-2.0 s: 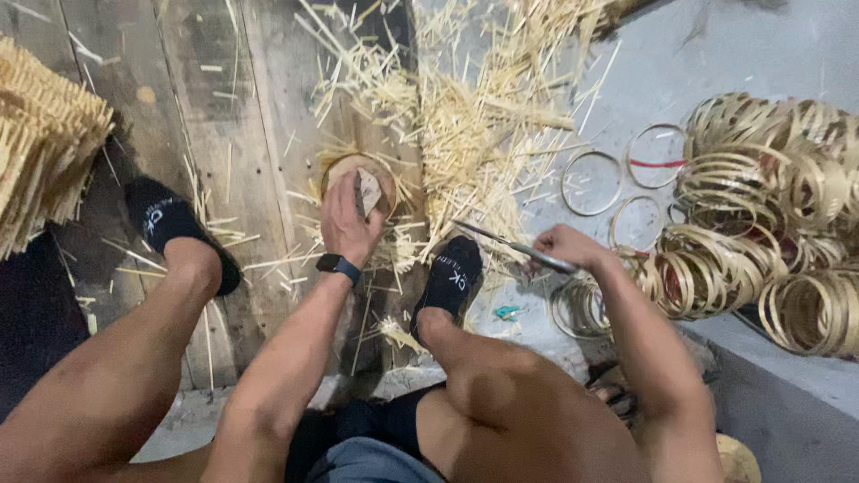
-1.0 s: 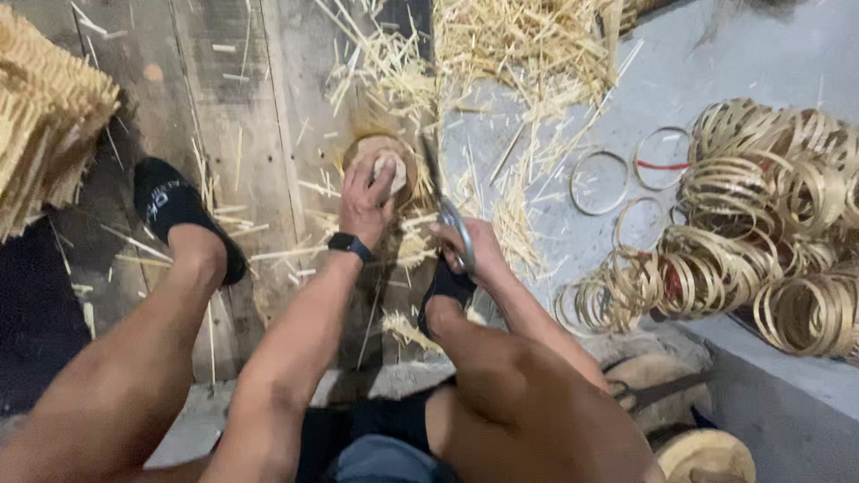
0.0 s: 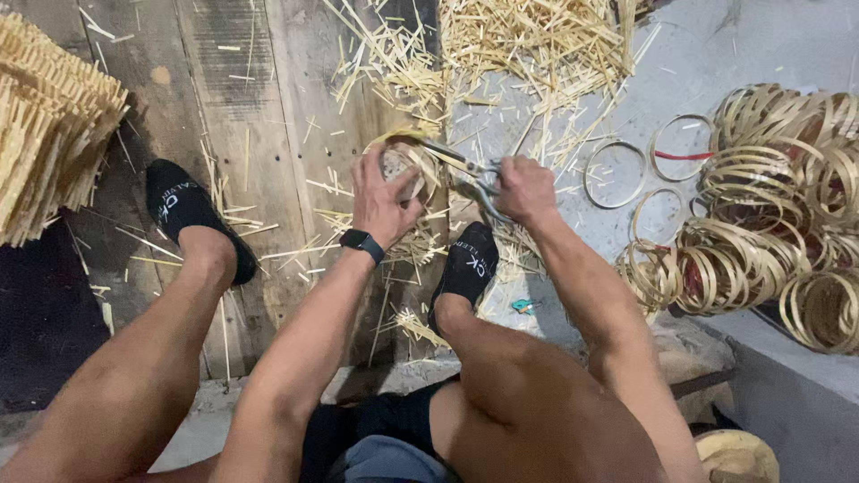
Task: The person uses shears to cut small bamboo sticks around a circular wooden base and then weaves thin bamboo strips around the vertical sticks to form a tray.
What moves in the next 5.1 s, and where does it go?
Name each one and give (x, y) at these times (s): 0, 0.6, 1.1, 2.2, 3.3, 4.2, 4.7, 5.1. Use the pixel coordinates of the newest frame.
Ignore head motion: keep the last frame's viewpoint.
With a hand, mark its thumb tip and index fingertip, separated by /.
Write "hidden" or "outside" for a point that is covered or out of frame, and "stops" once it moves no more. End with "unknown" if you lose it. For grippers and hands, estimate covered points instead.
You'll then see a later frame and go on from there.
grey-handled metal shears: (472, 170) (473, 168) (465, 165) (466, 165) (465, 158) (499, 164) (524, 152) (524, 152)
round wooden mold with block handle: (403, 169) (397, 170) (409, 171) (398, 167) (403, 164) (403, 178) (409, 203) (414, 203)
round woven bamboo tray: (403, 165) (397, 165) (406, 170) (397, 166) (400, 163) (403, 174) (411, 197) (414, 198)
left hand: (412, 200)/(418, 169) (414, 187)/(392, 149) (404, 192)/(402, 146) (418, 196)/(402, 148) (403, 203)/(426, 168) (406, 200)/(402, 154) (406, 162)/(409, 153) (403, 163)/(402, 156)
right hand: (490, 181)/(507, 172) (484, 190)/(510, 165) (476, 189)/(503, 164) (489, 180)/(500, 169) (479, 184)/(501, 162) (503, 182)/(523, 176) (442, 184)/(445, 182) (443, 185)/(445, 181)

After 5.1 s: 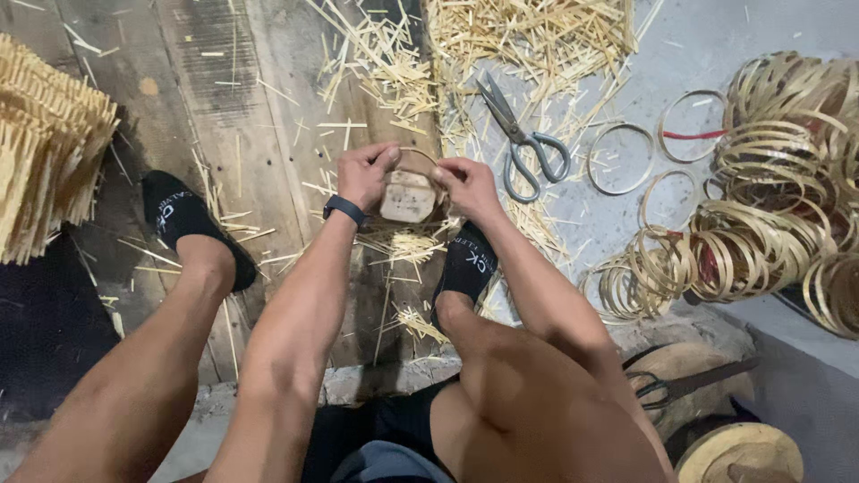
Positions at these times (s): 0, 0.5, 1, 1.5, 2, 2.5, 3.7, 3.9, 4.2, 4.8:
round wooden mold with block handle: (408, 193) (397, 193) (408, 202) (418, 198) (421, 203) (440, 200) (403, 154) (401, 187) hidden hidden
round woven bamboo tray: (408, 188) (396, 192) (400, 187) (404, 186) (382, 194) (307, 51) hidden hidden hidden hidden
woven bamboo mat: hidden hidden hidden hidden hidden outside (15, 32) (315, 114) (379, 153) (377, 159)
left hand: (394, 153)/(393, 146) (371, 207)/(371, 214) (369, 203)/(363, 188) (390, 169)/(395, 157) (347, 163)/(357, 160) (273, 94)/(270, 82) outside (250, 140)/(246, 132) (339, 169)/(334, 160) (330, 176)/(321, 159)
right hand: (436, 172)/(438, 168) (428, 205)/(432, 204) (449, 181)/(443, 193) (410, 211)/(435, 190) (438, 210)/(423, 196) (453, 203)/(439, 200) (426, 171)/(420, 171) (437, 146)/(426, 160) (423, 163)/(427, 155) (470, 158)/(474, 148)

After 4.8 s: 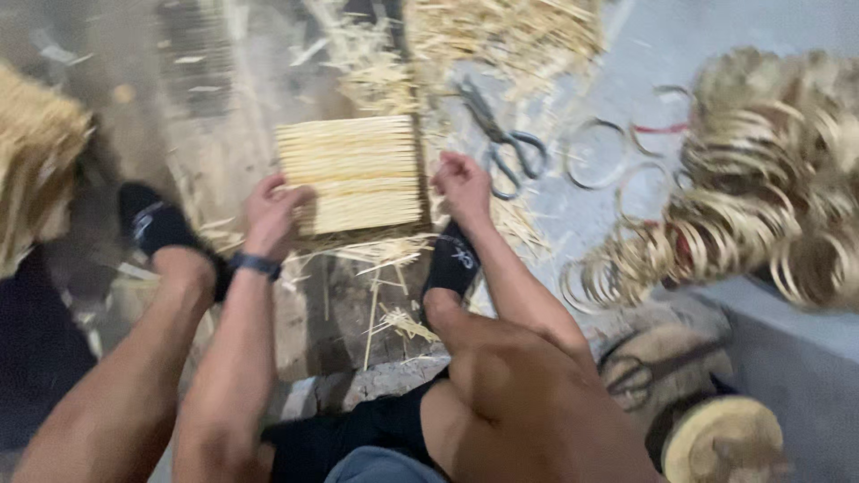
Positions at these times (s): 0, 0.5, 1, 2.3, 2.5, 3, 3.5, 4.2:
thin bamboo ring: (596, 154) (575, 153) (417, 243) (398, 226) (380, 197) (366, 169) (363, 175) (364, 177)
left hand: (305, 192)/(296, 176) (284, 185)/(270, 175) (392, 197)/(402, 203) (354, 173)/(348, 192) (317, 158)/(320, 162) (321, 168)/(313, 158) (320, 174)/(313, 166) (320, 181)/(309, 175)
right hand: (444, 171)/(448, 161) (549, 187)/(548, 186) (426, 206)/(431, 189) (433, 173)/(441, 204) (428, 183)/(428, 182) (401, 159)/(406, 150) (398, 164)/(404, 158) (402, 170)/(406, 165)

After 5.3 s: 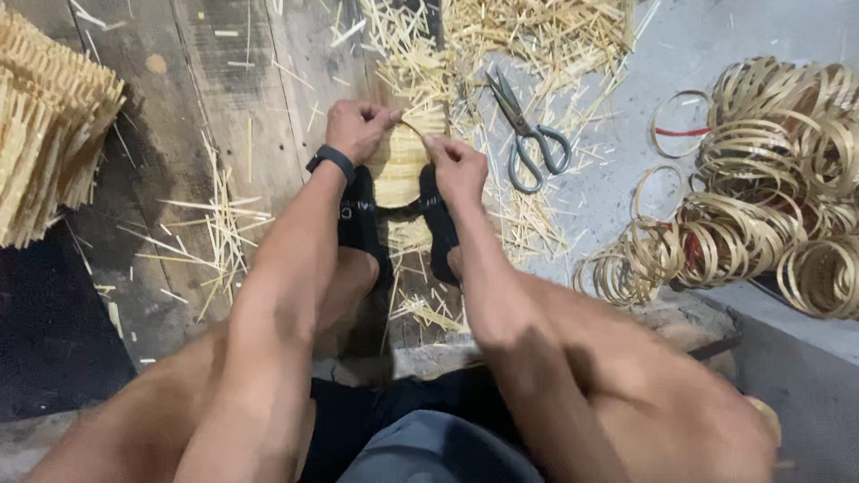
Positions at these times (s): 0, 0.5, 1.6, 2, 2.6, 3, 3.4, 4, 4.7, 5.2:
grey-handled metal shears: (522, 129) (522, 129) (546, 128) (508, 148) (488, 133) (491, 132) (491, 128) (497, 136) stops
round wooden mold with block handle: hidden hidden (412, 131) (419, 136) (423, 140) stops
woven bamboo mat: (399, 164) (399, 159) (409, 129) (414, 133) (419, 137) (422, 142) stops
thin bamboo ring: (396, 164) (399, 162) (409, 144) (414, 136) (419, 139) (422, 145) stops
left hand: (396, 113)/(386, 119) (375, 105)/(377, 114) (421, 156)/(421, 112) (441, 163)/(406, 112) (440, 159)/(403, 114) (438, 171)/(426, 109) (436, 163)/(417, 118) (418, 173)/(441, 136) (434, 171)/(431, 126) (429, 168)/(415, 117)
right hand: (427, 142)/(434, 152) (463, 121)/(464, 137) (534, 175)/(547, 153) (495, 180)/(517, 158) (493, 160)/(510, 142) (495, 157)/(513, 140) (494, 162)/(516, 139) (508, 155)/(522, 139) stops

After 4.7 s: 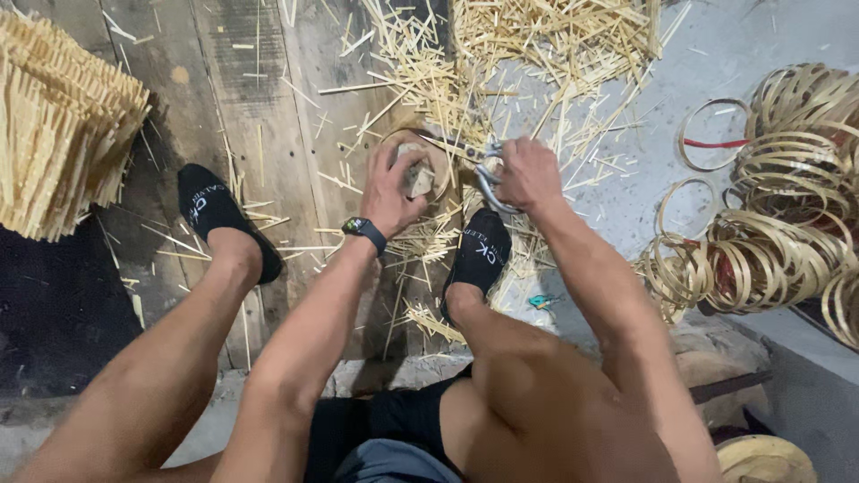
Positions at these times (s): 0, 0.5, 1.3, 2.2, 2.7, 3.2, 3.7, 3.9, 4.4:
grey-handled metal shears: (478, 158) (478, 160) (483, 158) (529, 135) stops
round wooden mold with block handle: (413, 172) (411, 167) (414, 176) (412, 191) (408, 195) (409, 190) (431, 189) (424, 193) (441, 207)
woven bamboo mat: (412, 168) (409, 167) (411, 173) (413, 192) (408, 197) (407, 192) (422, 178) (410, 180) outside
thin bamboo ring: (412, 168) (409, 167) (411, 173) (413, 192) (408, 197) (407, 192) (422, 178) (410, 180) outside
left hand: (421, 192)/(417, 149) (416, 189)/(400, 141) (411, 198)/(420, 158) (382, 167)/(386, 162) (389, 217)/(391, 208) (393, 211)/(384, 191) (415, 176)/(415, 162) (391, 170)/(395, 159) (306, 80)/(311, 81)
right hand: (497, 174)/(514, 153) (501, 177)/(513, 156) (502, 176)/(515, 161) (446, 189)/(447, 190) (440, 193)/(440, 198) (440, 203)/(441, 207) (423, 203)/(438, 189) (431, 207)/(442, 194) (460, 198)/(456, 193)

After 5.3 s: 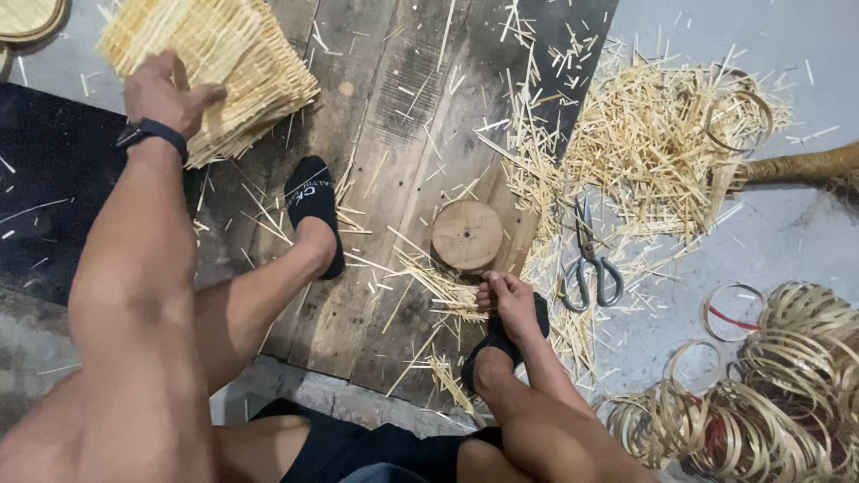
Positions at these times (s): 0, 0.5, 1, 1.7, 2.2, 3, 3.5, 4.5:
woven bamboo mat: (185, 47) (347, 54) (479, 231) (467, 229) stops
thin bamboo ring: (735, 313) (735, 313) (735, 313) (735, 313) (485, 253) (459, 321) (474, 265) (460, 229)
left hand: (218, 90)/(177, 82) (321, 118)/(330, 106) (437, 221)/(426, 200) (383, 202)/(363, 181) (522, 232)/(522, 233) (495, 237)/(497, 276) (489, 221)/(481, 238) (434, 214)/(430, 212)
right hand: (495, 273)/(485, 277) (524, 256)/(506, 260) (503, 245)/(504, 241) (698, 315)/(739, 312) (529, 310)/(532, 309) (492, 289)/(501, 286) (556, 257)/(536, 276) (503, 232)/(509, 223)

